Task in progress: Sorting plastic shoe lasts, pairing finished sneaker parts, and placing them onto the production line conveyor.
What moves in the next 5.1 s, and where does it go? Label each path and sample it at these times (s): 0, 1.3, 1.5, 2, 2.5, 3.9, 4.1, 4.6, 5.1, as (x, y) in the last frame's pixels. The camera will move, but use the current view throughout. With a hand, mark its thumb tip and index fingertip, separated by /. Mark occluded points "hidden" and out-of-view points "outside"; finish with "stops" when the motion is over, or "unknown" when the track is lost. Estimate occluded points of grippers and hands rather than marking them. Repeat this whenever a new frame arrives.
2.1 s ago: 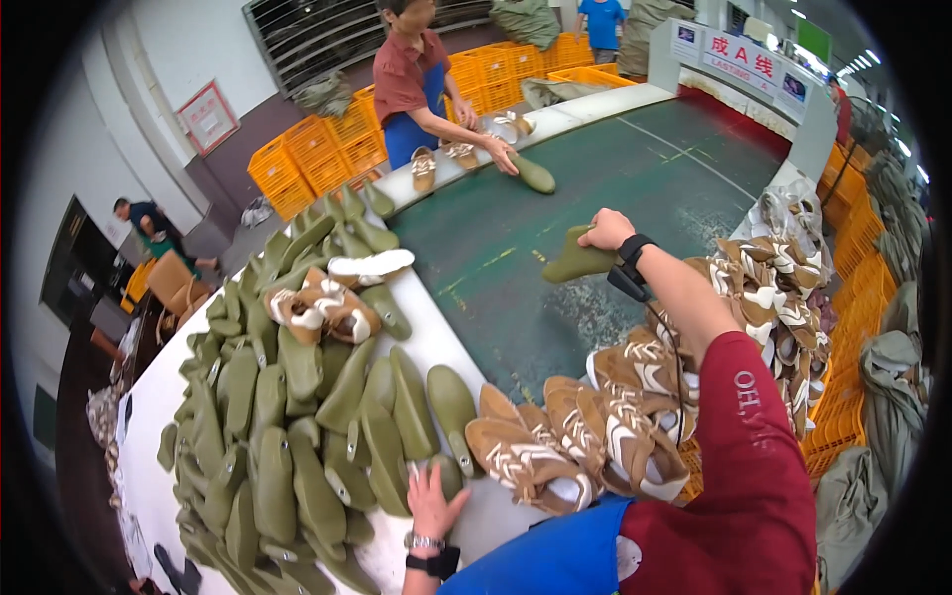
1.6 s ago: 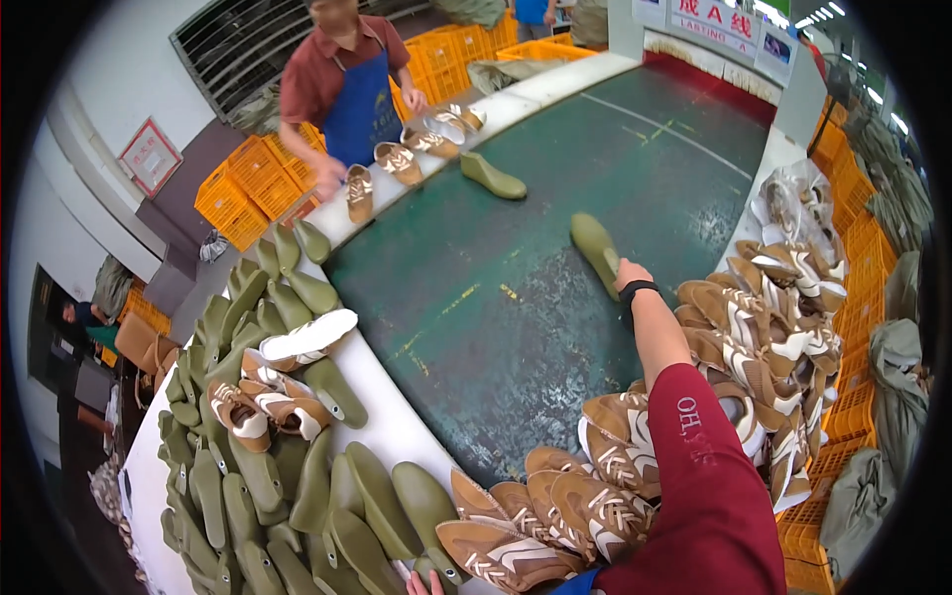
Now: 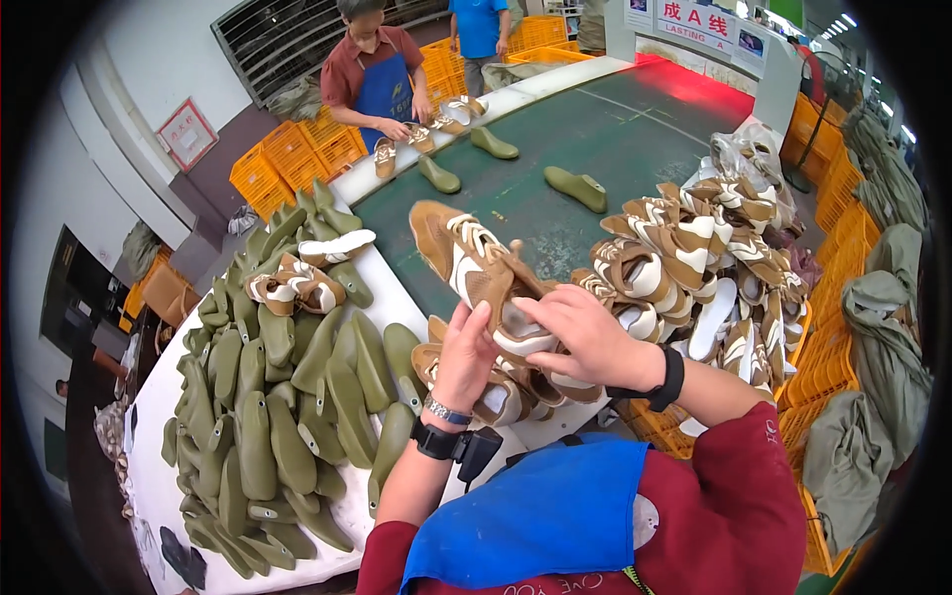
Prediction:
brown and white sneaker upper: (479, 275) (474, 280) (482, 290) (481, 313) (553, 347) (381, 480) (383, 494) (387, 494) (433, 333)
left hand: (486, 304)/(489, 285) (452, 308)/(448, 292) (438, 305)/(430, 285) (474, 347)/(485, 338) (517, 365)/(520, 336) (397, 476)/(371, 466) (397, 490)/(371, 482) (399, 483)/(377, 479) (450, 370)/(401, 336)
right hand: (527, 362)/(517, 311) (510, 312)/(485, 309) (508, 323)/(499, 325) (527, 278)/(533, 264) (586, 370)/(577, 334) (464, 501)/(450, 480) (470, 500)/(445, 481) (477, 490)/(449, 479) (489, 340)/(487, 314)

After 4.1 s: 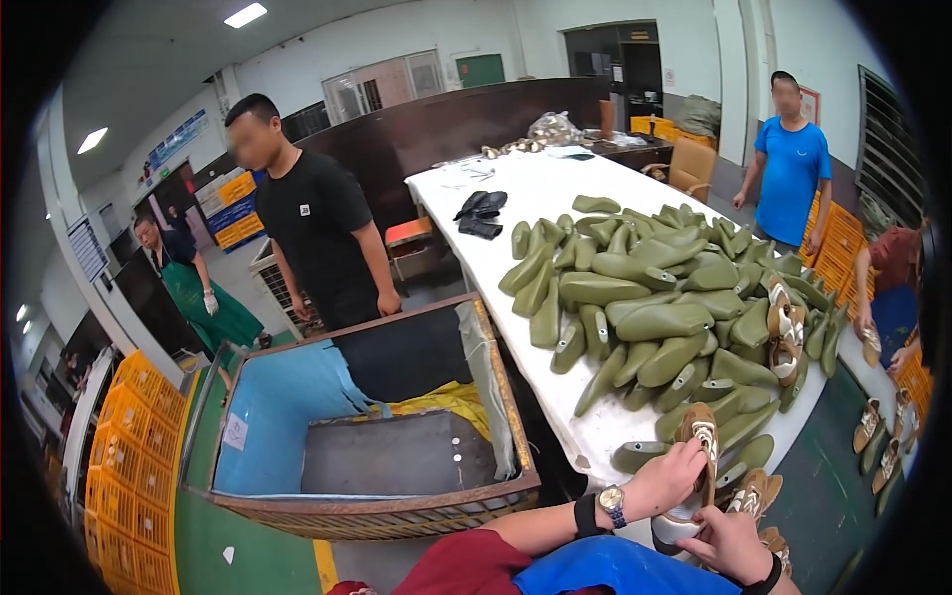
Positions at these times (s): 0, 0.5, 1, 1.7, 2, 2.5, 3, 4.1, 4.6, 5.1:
brown and white sneaker upper: (690, 473) (687, 472) (784, 495) hidden hidden hidden hidden hidden hidden hidden
green plastic shoe last: (792, 383) (792, 383) (792, 383) (792, 383) (792, 383) (792, 383) (796, 373) (843, 528) (835, 552) (835, 552)
left hand: (684, 482)/(697, 460) (690, 483)/(700, 465) (777, 515)/(805, 469) (696, 563)/(723, 542) (693, 565)/(723, 544) (707, 572)/(732, 546) (679, 570)/(707, 555) (696, 566)/(725, 544) (671, 474)/(681, 444) (632, 466)/(645, 441)
right hand: (680, 547)/(700, 525) (687, 552)/(700, 529) (795, 540)/(807, 532) unknown

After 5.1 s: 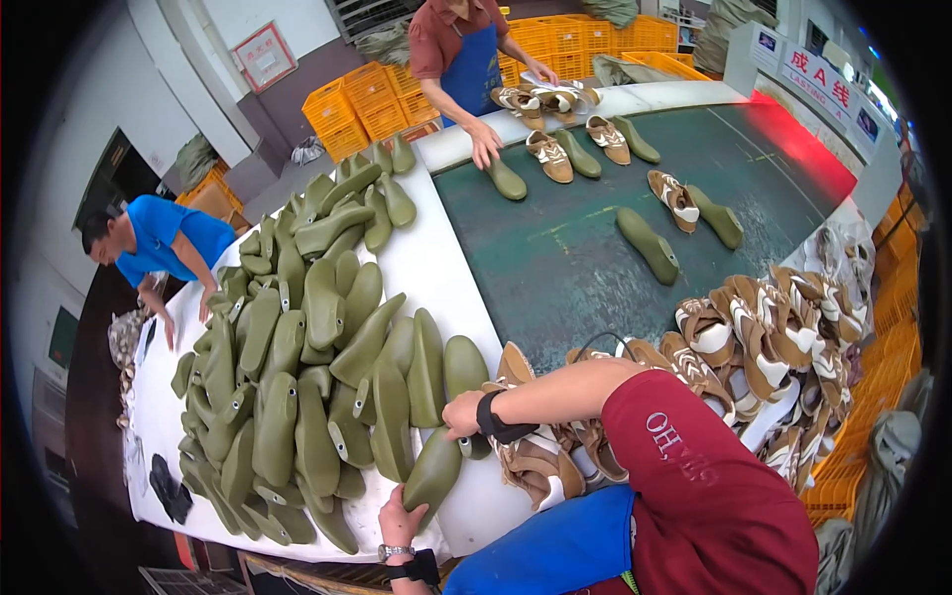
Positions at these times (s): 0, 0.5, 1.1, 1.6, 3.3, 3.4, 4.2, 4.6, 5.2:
green plastic shoe last: (466, 384) (512, 284) (571, 275) (603, 271) stops
brown and white sneaker upper: (535, 458) (535, 458) (535, 458) (607, 383) (798, 495) (798, 498) (690, 462) (666, 289) (628, 213)
left hand: (426, 508)/(402, 487) (424, 508)/(402, 488) (422, 503)/(399, 470) (600, 404)/(604, 361) (749, 498)/(772, 479) (751, 503)/(775, 483) (648, 444)/(659, 441) (550, 427)/(541, 386) (519, 490)/(482, 431)
right hand: (452, 438)/(459, 427) (517, 278)/(520, 278) (601, 291)/(592, 286) (588, 443)/(594, 432) (760, 509)/(774, 501) (758, 510)/(772, 503) (643, 534)/(661, 513) (676, 298)/(667, 281) (642, 256)/(631, 246)

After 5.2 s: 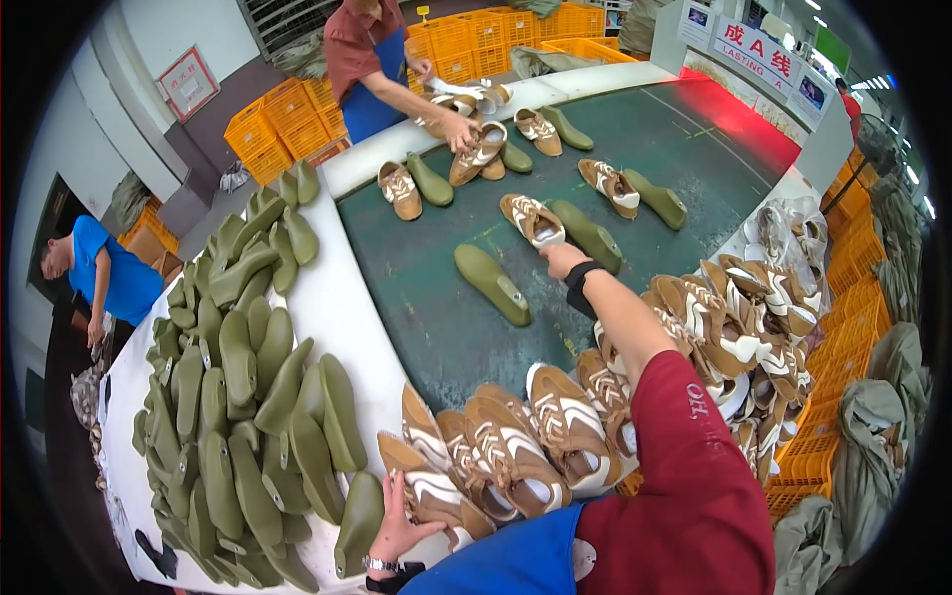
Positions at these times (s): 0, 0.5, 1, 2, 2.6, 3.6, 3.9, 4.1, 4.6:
brown and white sneaker upper: (533, 223) (551, 229) stops
brown and white sneaker upper: (434, 494) (405, 476) (411, 507) (444, 469) (443, 475) (431, 460) (475, 338) (486, 289) (469, 253)
left hand: (445, 527)/(399, 473) (396, 492)/(374, 477) (384, 523)/(343, 521) (415, 509)/(420, 495) (428, 529)/(440, 533) (388, 473)/(390, 458) (409, 459)/(389, 424) (393, 491)/(377, 466) (368, 457)/(332, 437)
right hand: (554, 266)/(542, 256) (432, 510)/(401, 466) (446, 514)/(409, 513) (458, 513)/(442, 513) (493, 483)/(493, 474) (452, 545)/(434, 527) (482, 371)/(475, 355) (492, 304)/(490, 292) (463, 298)/(455, 287)

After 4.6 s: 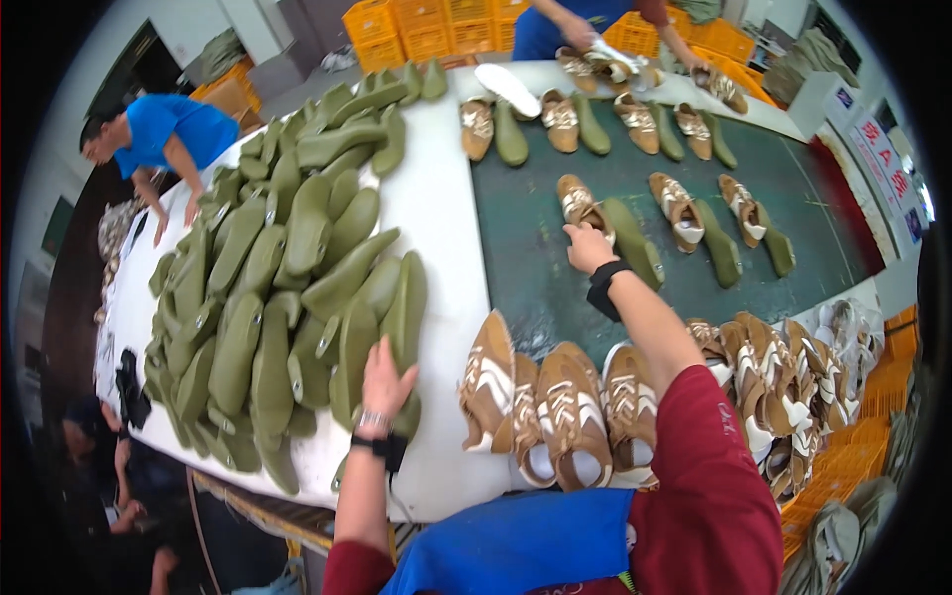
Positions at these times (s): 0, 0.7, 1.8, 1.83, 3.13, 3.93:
brown and white sneaker upper: (583, 210) (609, 211) stops
green plastic shoe last: (405, 312) (426, 294) (567, 239) (567, 249) (585, 249) (585, 249)
green plastic shoe last: hidden hidden (388, 433) (388, 431) (365, 452) hidden
left hand: (414, 373)/(384, 339) (429, 310)/(447, 306) (393, 462)/(368, 425) (391, 467)/(367, 428) (451, 370)/(448, 361) (418, 392)/(420, 373)
right hand: (571, 250)/(566, 236) (498, 297)/(501, 272) (573, 251)/(584, 236) (574, 262)/(584, 242) (478, 377)/(461, 339) (509, 421)/(494, 423)

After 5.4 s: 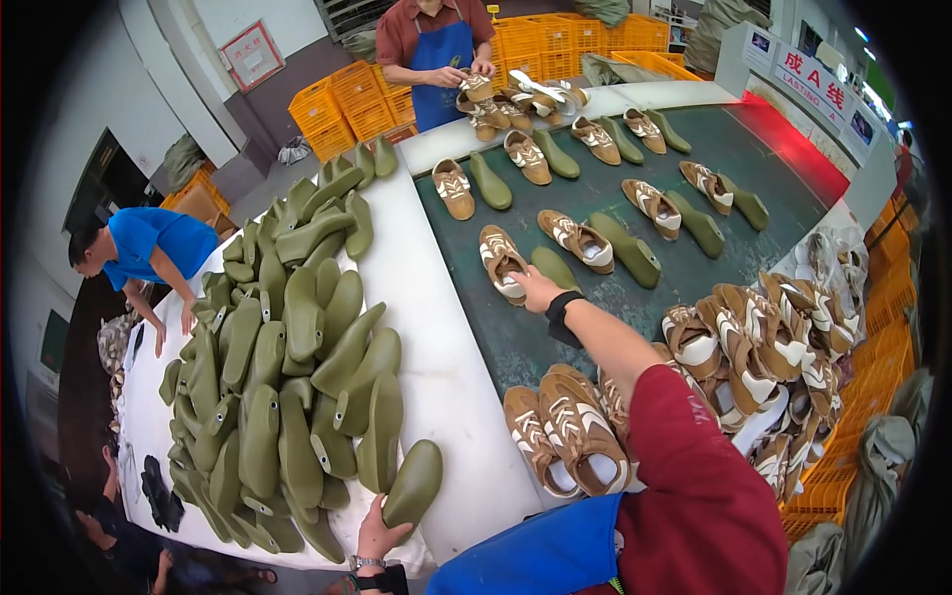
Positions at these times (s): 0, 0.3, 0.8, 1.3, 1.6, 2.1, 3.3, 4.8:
brown and white sneaker upper: (504, 263) (526, 278) stops
green plastic shoe last: (411, 486) (410, 486) (432, 478) (445, 474) (450, 467) hidden hidden (462, 402)
left hand: (410, 526)/(383, 498) (406, 517)/(384, 493) (445, 498)/(413, 470) (461, 495)/(439, 465) (463, 493)/(444, 461) (497, 443)/(491, 403) (465, 417)/(460, 386) (457, 408)/(452, 386)
right hand: (523, 299)/(507, 277) (587, 453)/(547, 459) unknown

